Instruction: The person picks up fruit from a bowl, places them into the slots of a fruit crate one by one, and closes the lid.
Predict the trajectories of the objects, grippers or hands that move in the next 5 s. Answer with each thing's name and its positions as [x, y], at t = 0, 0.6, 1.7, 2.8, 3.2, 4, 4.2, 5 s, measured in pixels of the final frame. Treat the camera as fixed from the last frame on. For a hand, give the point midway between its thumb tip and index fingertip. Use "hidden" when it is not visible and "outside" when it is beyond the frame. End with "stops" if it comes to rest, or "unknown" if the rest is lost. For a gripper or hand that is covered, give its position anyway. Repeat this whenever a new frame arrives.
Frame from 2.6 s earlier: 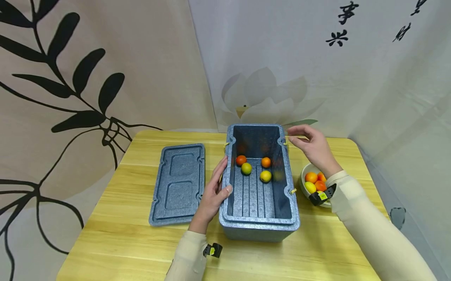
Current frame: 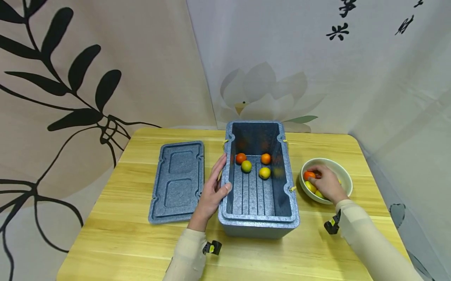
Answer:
orange mandarin: [309, 176] [309, 176] [315, 173] [317, 145] [309, 136] [284, 125] [277, 127] [265, 134]
right hand: [304, 174] [304, 174] [310, 169] [315, 141] [308, 133] [284, 124] [277, 124] [261, 133]

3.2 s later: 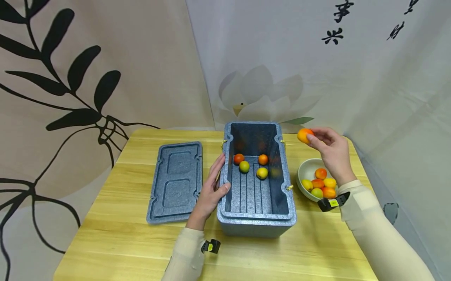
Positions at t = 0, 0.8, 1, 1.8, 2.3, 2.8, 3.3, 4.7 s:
orange mandarin: [305, 136] [281, 125] [275, 127] [263, 133] [248, 162] stops
right hand: [304, 133] [281, 124] [274, 125] [259, 133] [259, 134] [265, 132] [282, 135] [304, 175]

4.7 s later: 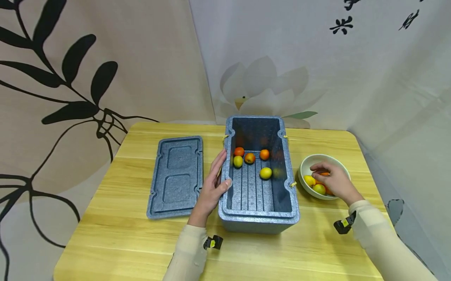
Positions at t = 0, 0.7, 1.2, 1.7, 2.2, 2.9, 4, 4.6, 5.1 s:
yellow citrus fruit: [309, 180] [309, 180] [309, 180] [310, 180] [310, 178] [313, 161] [298, 125] [278, 122] [269, 127]
right hand: [307, 171] [303, 179] [303, 179] [302, 180] [304, 177] [308, 161] [295, 125] [275, 121] [267, 125]

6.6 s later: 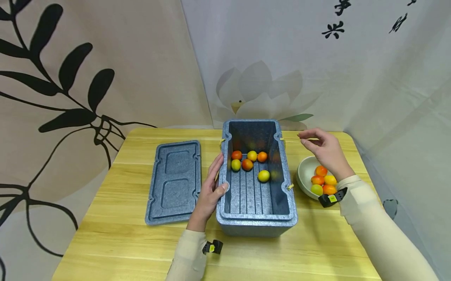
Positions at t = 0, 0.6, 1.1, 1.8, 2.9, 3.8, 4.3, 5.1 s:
orange mandarin: [318, 180] [318, 180] [318, 180] [318, 180] [314, 181] [312, 181] [312, 177] [309, 167]
right hand: [295, 138] [310, 154] [313, 164] [311, 173] [307, 178] [305, 178] [306, 175] [303, 165]

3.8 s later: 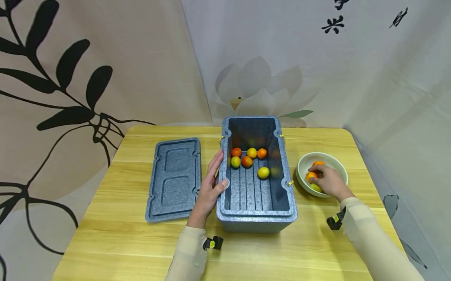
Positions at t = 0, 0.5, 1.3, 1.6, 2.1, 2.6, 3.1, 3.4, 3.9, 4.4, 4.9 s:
orange mandarin: [311, 177] [312, 174] [309, 164] [308, 160] [306, 150] [306, 143] [300, 133] [294, 129] [283, 128] [275, 129] [270, 130]
right hand: [304, 174] [305, 171] [303, 161] [302, 157] [300, 148] [300, 140] [295, 130] [291, 126] [280, 125] [272, 126] [266, 128]

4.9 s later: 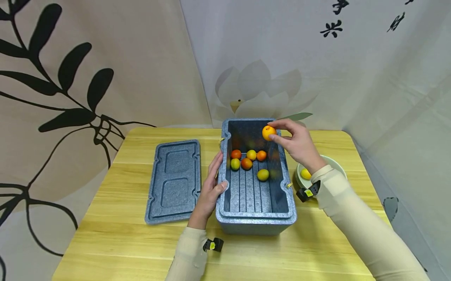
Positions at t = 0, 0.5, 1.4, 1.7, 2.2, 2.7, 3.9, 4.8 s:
orange mandarin: [268, 133] [267, 136] [261, 171] stops
right hand: [265, 130] [262, 135] [263, 140] [268, 138] [280, 138] [294, 144] [319, 171] [317, 184]

